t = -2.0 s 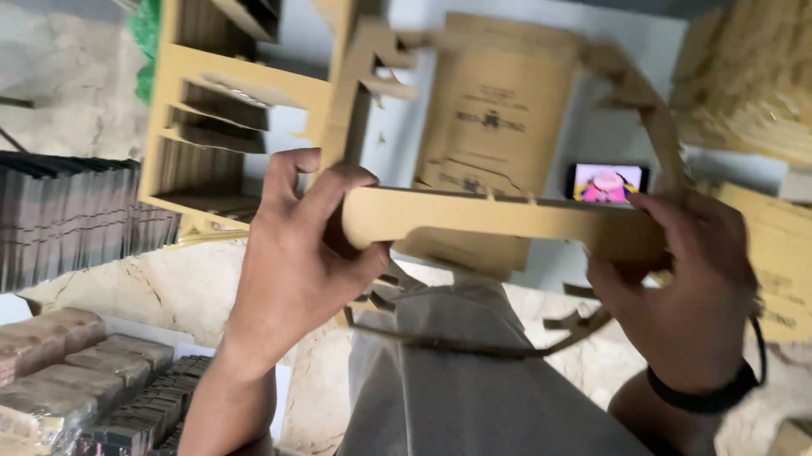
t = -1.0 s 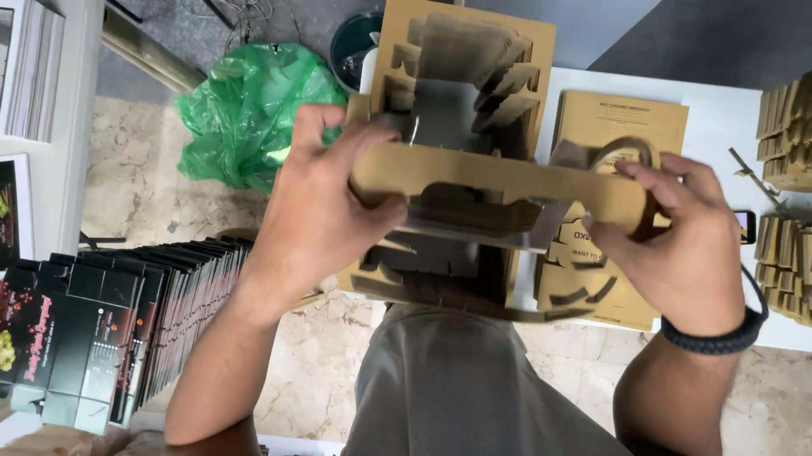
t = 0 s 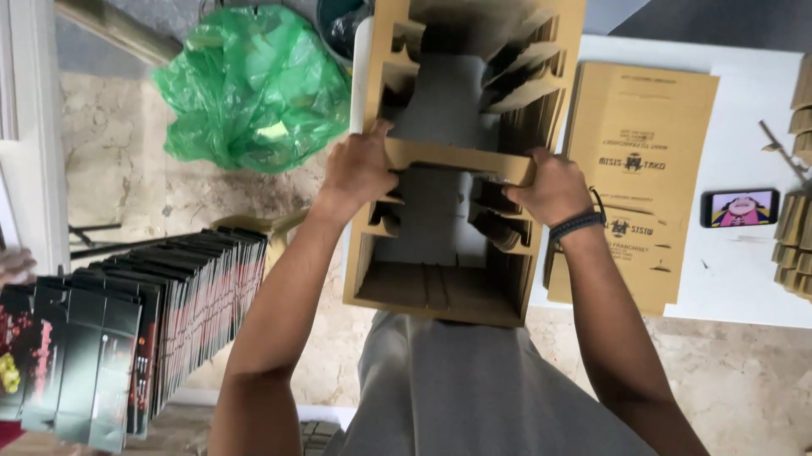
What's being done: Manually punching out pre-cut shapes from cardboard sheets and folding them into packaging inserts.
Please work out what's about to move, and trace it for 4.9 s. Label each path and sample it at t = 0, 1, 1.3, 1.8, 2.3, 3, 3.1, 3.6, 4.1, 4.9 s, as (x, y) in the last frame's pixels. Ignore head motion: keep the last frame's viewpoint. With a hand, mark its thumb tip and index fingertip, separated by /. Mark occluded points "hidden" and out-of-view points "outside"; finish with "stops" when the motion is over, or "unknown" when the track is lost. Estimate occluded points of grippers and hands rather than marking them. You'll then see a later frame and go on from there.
bundle of die-cut printed box blanks: (618, 256) (618, 256) (618, 256) (618, 256) (618, 256) (621, 258) (618, 262) (644, 253) (649, 250) (714, 299)
left hand: (384, 177)/(389, 132) (384, 172)/(387, 141) (380, 172)/(386, 144) (383, 174)/(387, 144) (422, 189)/(377, 105) (578, 290)/(554, 270) (578, 283)/(557, 277) (592, 288)/(580, 271) (627, 284)/(614, 283) outside
right hand: (509, 191)/(530, 158) (547, 20)/outside (542, 28)/outside (539, 28)/outside (653, 195)/(667, 189) (640, 297)/(666, 291) (635, 299)/(659, 288) (684, 284)/(693, 267) (677, 284)/(674, 274) (773, 340)/(759, 323)

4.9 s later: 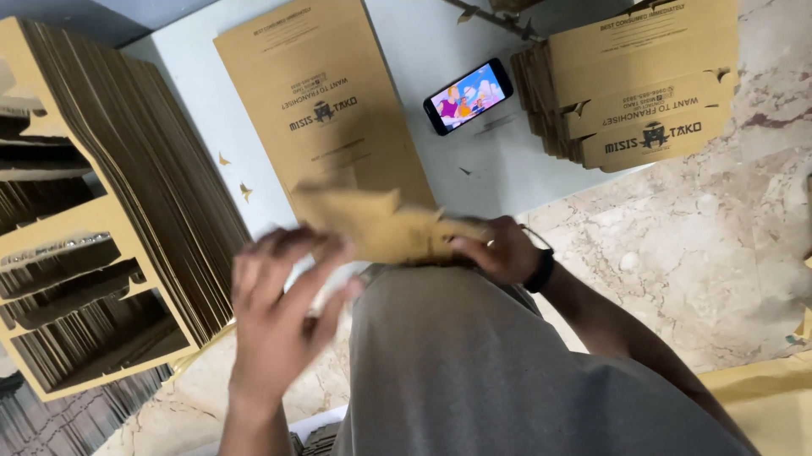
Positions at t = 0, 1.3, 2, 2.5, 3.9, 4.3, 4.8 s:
bundle of die-cut printed box blanks: (387, 228) (652, 78) stops
left hand: (354, 288)/(353, 262) outside outside outside (314, 255)/(307, 251) (318, 255)/(308, 254) (308, 249)/(303, 250)
right hand: (460, 241)/(447, 229) (675, 129)/(652, 135) (631, 160)/(628, 194) (509, 205)/(523, 226) (414, 225)/(420, 208) (409, 221)/(417, 206) (419, 217)/(421, 201)

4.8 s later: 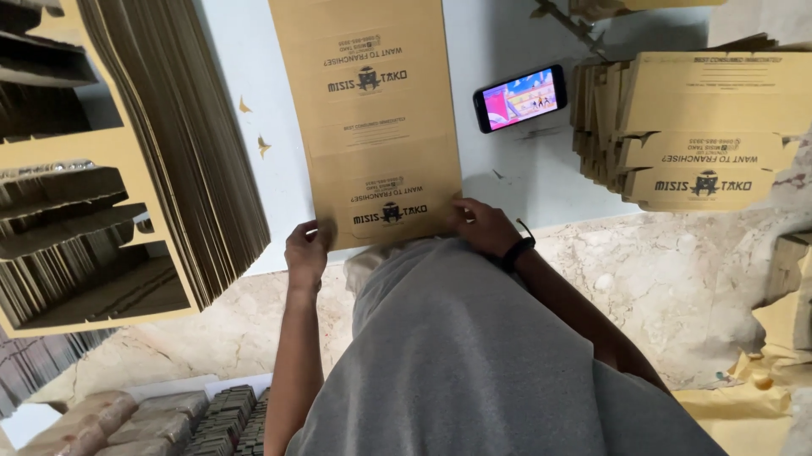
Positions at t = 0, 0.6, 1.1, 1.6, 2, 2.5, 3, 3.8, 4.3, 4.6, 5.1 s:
batch of printed foil-backed cardboard sheets: (372, 110) (372, 114) (376, 112) (348, 46) (342, 33) (348, 63) (365, 101) (363, 92) (381, 115) stops
left hand: (328, 226)/(319, 224) (303, 207)/(305, 203) (322, 156)/(300, 138) (301, 60)/(285, 75) (301, 64)/(284, 77) (278, 106)/(290, 116) (303, 140)/(310, 147) (301, 150)/(304, 145) (269, 178)/(287, 164) (318, 190)/(317, 178) (355, 246)/(324, 217)
right hand: (452, 217)/(452, 199) (475, 194)/(469, 164) (456, 98)/(459, 101) (435, 32)/(436, 21) (431, 20)/(434, 28) (432, 62)/(445, 60) (425, 114)/(452, 99) (429, 116)/(448, 109) (488, 134)/(462, 137) (460, 171)/(464, 158) (449, 239)/(461, 197)

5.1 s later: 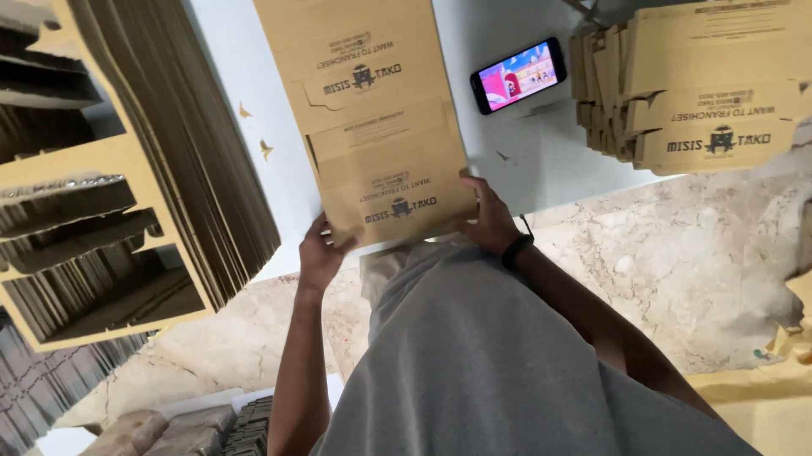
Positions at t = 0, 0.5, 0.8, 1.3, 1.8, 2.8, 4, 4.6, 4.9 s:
left hand: (360, 237)/(328, 211) (348, 246)/(330, 218) (345, 244)/(330, 224) (329, 217)/(330, 215) (329, 184)/(329, 196) (326, 190)/(326, 201) (331, 190)/(326, 200) (344, 207)/(342, 222) (344, 199)/(334, 205)
right hand: (454, 222)/(463, 178) (462, 222)/(453, 185) (463, 215)/(454, 186) (470, 211)/(469, 170) (355, 171)/(364, 190) (336, 176)/(342, 190) (329, 194)/(345, 206) (346, 215)/(355, 225) (351, 211)/(365, 218)

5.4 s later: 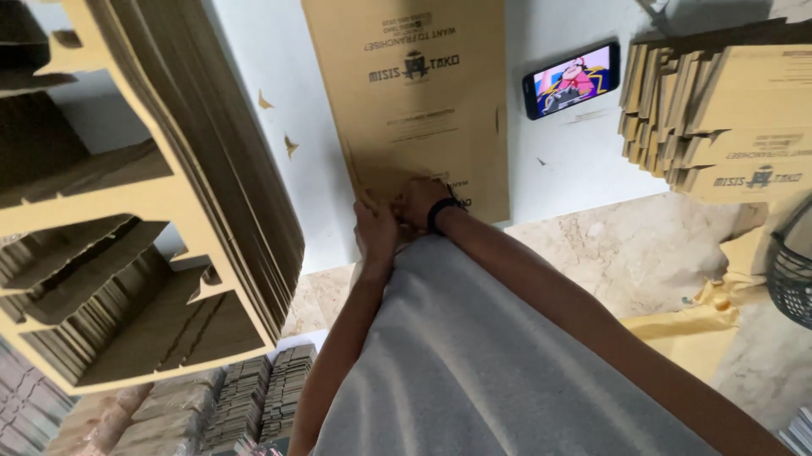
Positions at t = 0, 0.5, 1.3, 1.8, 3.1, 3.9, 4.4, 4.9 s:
left hand: (382, 202)/(365, 202) (383, 206)/(376, 213) (394, 222)/(372, 224) (389, 223)/(378, 223) (477, 206)/(475, 133) (474, 206)/(468, 135) (500, 143)/(429, 91) (489, 161)/(438, 101)
right hand: (400, 201)/(412, 213) (395, 205)/(407, 215) (411, 210)/(427, 221) (471, 184)/(485, 181) (483, 194)/(487, 198) (488, 196)/(493, 200) (486, 163)/(499, 182) (489, 166)/(505, 182)

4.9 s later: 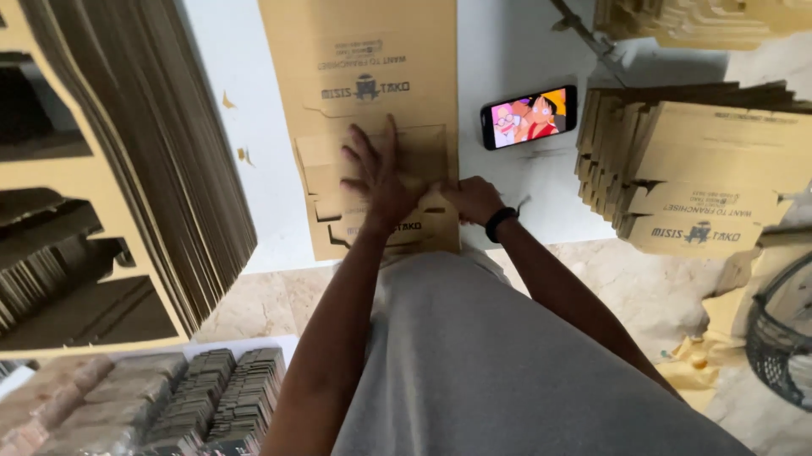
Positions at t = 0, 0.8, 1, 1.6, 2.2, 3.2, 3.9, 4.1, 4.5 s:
left hand: (435, 189)/(388, 125) (431, 210)/(398, 141) (428, 211)/(398, 141) (435, 203)/(399, 141) (429, 198)/(399, 138) (428, 186)/(399, 135) (418, 193)/(399, 139) (370, 191)/(351, 174) (323, 204)/(313, 197)
right hand: (437, 194)/(453, 212) (439, 195)/(447, 207) (438, 194)/(448, 210) (432, 189)/(444, 212) (450, 181)/(440, 197) (461, 170)/(447, 180) (459, 175)/(452, 160) (464, 170)/(454, 167) (434, 188)/(448, 172)

